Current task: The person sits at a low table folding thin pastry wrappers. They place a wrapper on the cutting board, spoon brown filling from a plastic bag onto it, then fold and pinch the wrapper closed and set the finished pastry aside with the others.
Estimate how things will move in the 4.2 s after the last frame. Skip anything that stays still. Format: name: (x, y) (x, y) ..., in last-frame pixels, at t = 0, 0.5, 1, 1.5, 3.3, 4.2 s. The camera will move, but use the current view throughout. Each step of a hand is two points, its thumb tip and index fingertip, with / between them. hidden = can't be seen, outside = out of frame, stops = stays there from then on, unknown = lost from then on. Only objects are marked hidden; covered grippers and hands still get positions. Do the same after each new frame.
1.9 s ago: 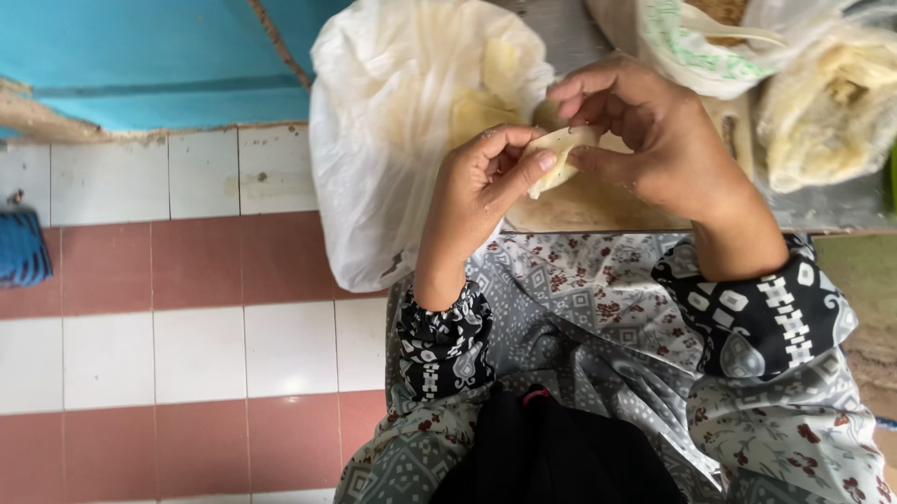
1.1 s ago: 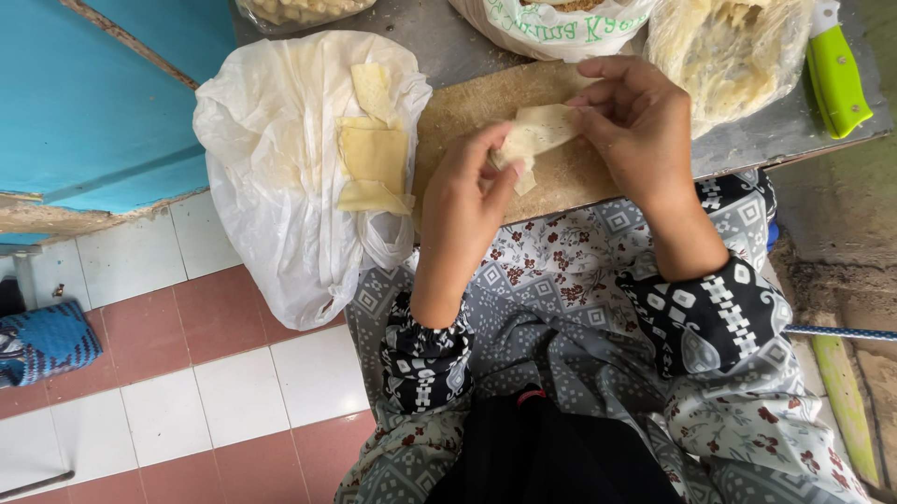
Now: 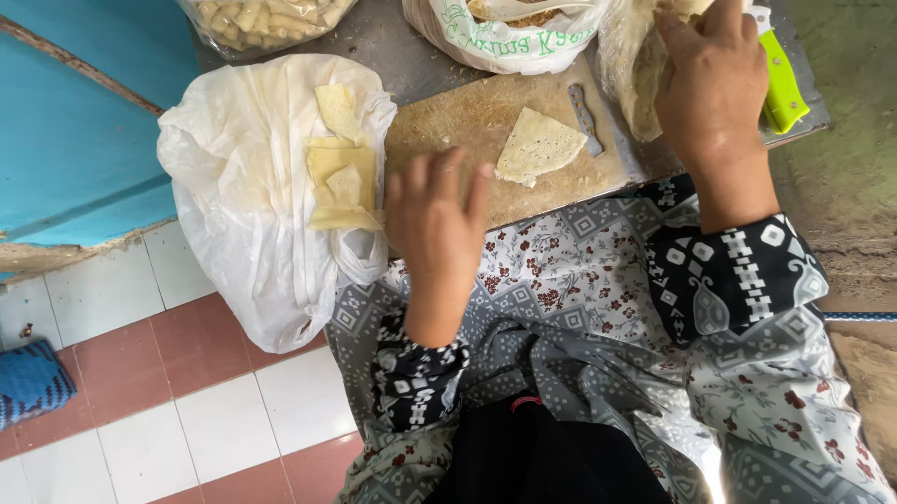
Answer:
thin speckled pastry wrapper: (538, 146) (543, 147) (483, 185) stops
white plastic spoon: (521, 8) (521, 8) (521, 8) (521, 8) outside (521, 181)
left hand: (481, 166)/(455, 147) (514, 160)/(507, 156) (474, 181)/(448, 150) (461, 187)/(441, 195) (443, 195)/(431, 177) (456, 188)/(442, 166)
right hand: (683, 57)/(665, 30) (701, 43)/(671, 39) (519, 164)/(474, 148) (537, 168)/(495, 135) outside (570, 188)/(567, 177)

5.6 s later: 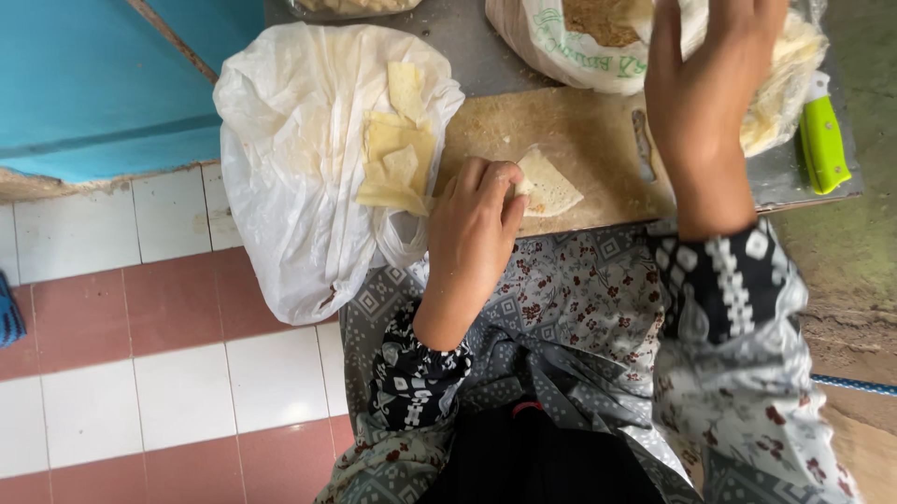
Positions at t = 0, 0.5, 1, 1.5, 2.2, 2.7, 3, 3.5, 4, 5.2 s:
thin speckled pastry wrapper: (547, 185) (543, 182) (532, 180) (535, 176) (532, 172) (534, 168) stops
white plastic spoon: (642, 14) (639, 45) stops
left hand: (524, 197)/(516, 175) (528, 199)/(516, 192) (527, 202)/(514, 174) (527, 200)/(525, 191) (527, 206)/(526, 193) (527, 193)/(522, 187) (528, 190)/(520, 186) (528, 193)/(520, 184) (516, 183)/(502, 159) (512, 191)/(515, 160)
right hand: (680, 24)/(687, 2) (585, 192)/(596, 186) (560, 183)/(553, 170) (553, 208)/(547, 191) (546, 198)/(560, 198) (538, 206)/(545, 194) (542, 190)/(551, 184) (541, 192)/(546, 179) (535, 190)/(545, 168) (544, 179)/(551, 124)

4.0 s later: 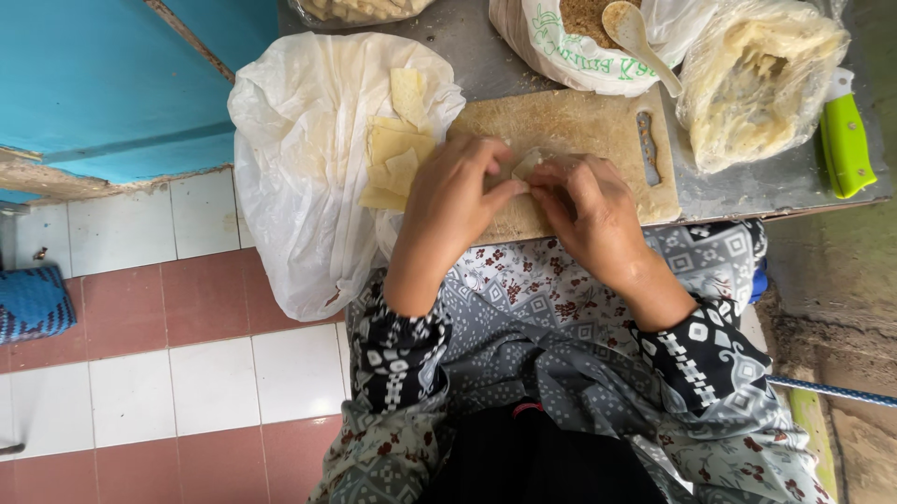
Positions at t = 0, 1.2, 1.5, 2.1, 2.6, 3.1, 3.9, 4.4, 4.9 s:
thin pale pastry wrapper: hidden hidden hidden hidden hidden hidden (396, 172) (390, 177) (440, 226)
left hand: (519, 185)/(505, 162) (515, 194)/(518, 163) (516, 190)/(520, 148) (387, 252)/(359, 215) (299, 301)/(274, 270) (291, 314)/(271, 287) (360, 195)/(352, 186) (367, 191)/(361, 179) (406, 192)/(400, 176)
right hand: (539, 193)/(547, 171) (547, 182)/(550, 127) (551, 173)/(556, 112) (535, 166)/(531, 92) (466, 84)/outside outside (408, 106)/(376, 42) (391, 124)/(358, 75) (427, 203)/(394, 134)

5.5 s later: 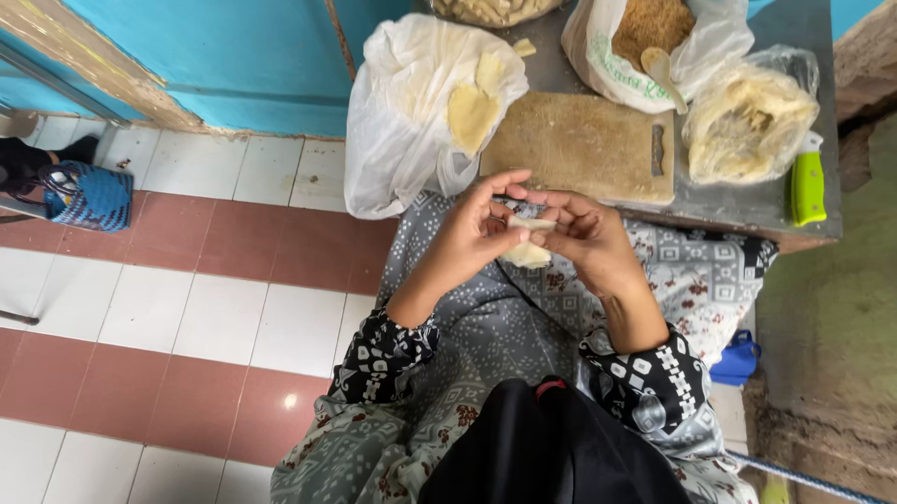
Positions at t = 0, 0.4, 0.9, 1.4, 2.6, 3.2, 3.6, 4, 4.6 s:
thin pale pastry wrapper: (528, 242) (527, 293) (567, 160) (558, 171) (594, 156) (586, 176) stops
left hand: (524, 236)/(522, 178) (521, 287)/(525, 286) (558, 159)/(555, 150) (546, 160)/(526, 147) (584, 157)/(589, 130) (561, 180)/(558, 163) (560, 179)/(557, 162) (559, 179)/(554, 161) (561, 178)/(556, 155)
right hand: (537, 240)/(532, 198) (543, 283)/(551, 246) (621, 166)/(635, 130) (745, 137)/(742, 119) (584, 202)/(604, 151) (636, 203)/(623, 156) (626, 189)/(605, 150) (613, 184)/(600, 149) (605, 147)/(593, 164)

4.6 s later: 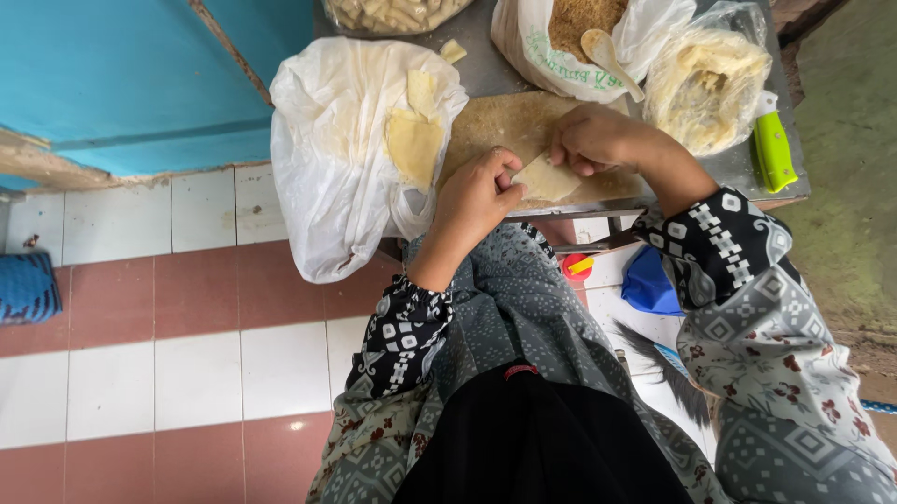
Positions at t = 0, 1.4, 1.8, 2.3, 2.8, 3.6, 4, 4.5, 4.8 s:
white plastic spoon: (607, 59) (605, 58) (581, 17) (583, 22) (592, 148) (583, 186) (583, 187) (605, 136) (577, 24)
left hand: (523, 187)/(513, 164) (515, 192)/(499, 189) (517, 186)/(507, 187) (518, 192)/(513, 171) (521, 190)/(515, 163) (526, 189)/(519, 150) (532, 187)/(523, 148) (550, 187)/(545, 138) (541, 193)/(534, 154)
right hand: (561, 145)/(553, 163) (616, 96)/(635, 80) (609, 6)/(604, 6) (628, 2)/(620, 7) (660, 144)/(650, 144) (637, 198)/(634, 195) (637, 201)/(632, 198) (672, 144)/(666, 142) (608, 18)/outside

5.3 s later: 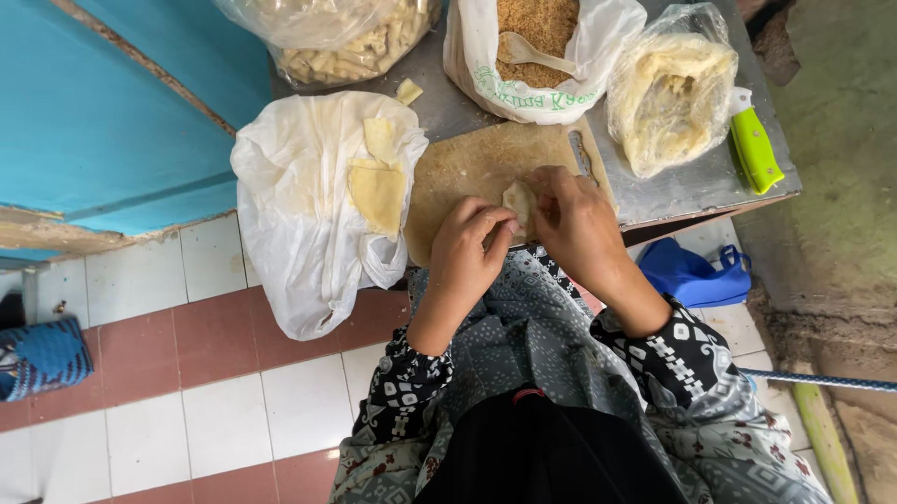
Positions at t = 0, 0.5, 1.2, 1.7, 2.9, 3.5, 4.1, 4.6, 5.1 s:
left hand: (512, 222)/(510, 216) (513, 223)/(501, 198) (508, 232)/(511, 217) (516, 214)/(509, 207) (500, 199)/(501, 190) (510, 205)/(509, 171) (510, 204)/(512, 167) (509, 202)/(515, 171) (503, 203)/(503, 186)
right hand: (538, 210)/(540, 177) (529, 208)/(534, 166) (536, 240)/(526, 222) (528, 216)/(535, 210) (521, 222)/(522, 206) (521, 210)/(525, 186) (522, 208)/(523, 155) (524, 208)/(526, 152) (520, 202)/(524, 143)

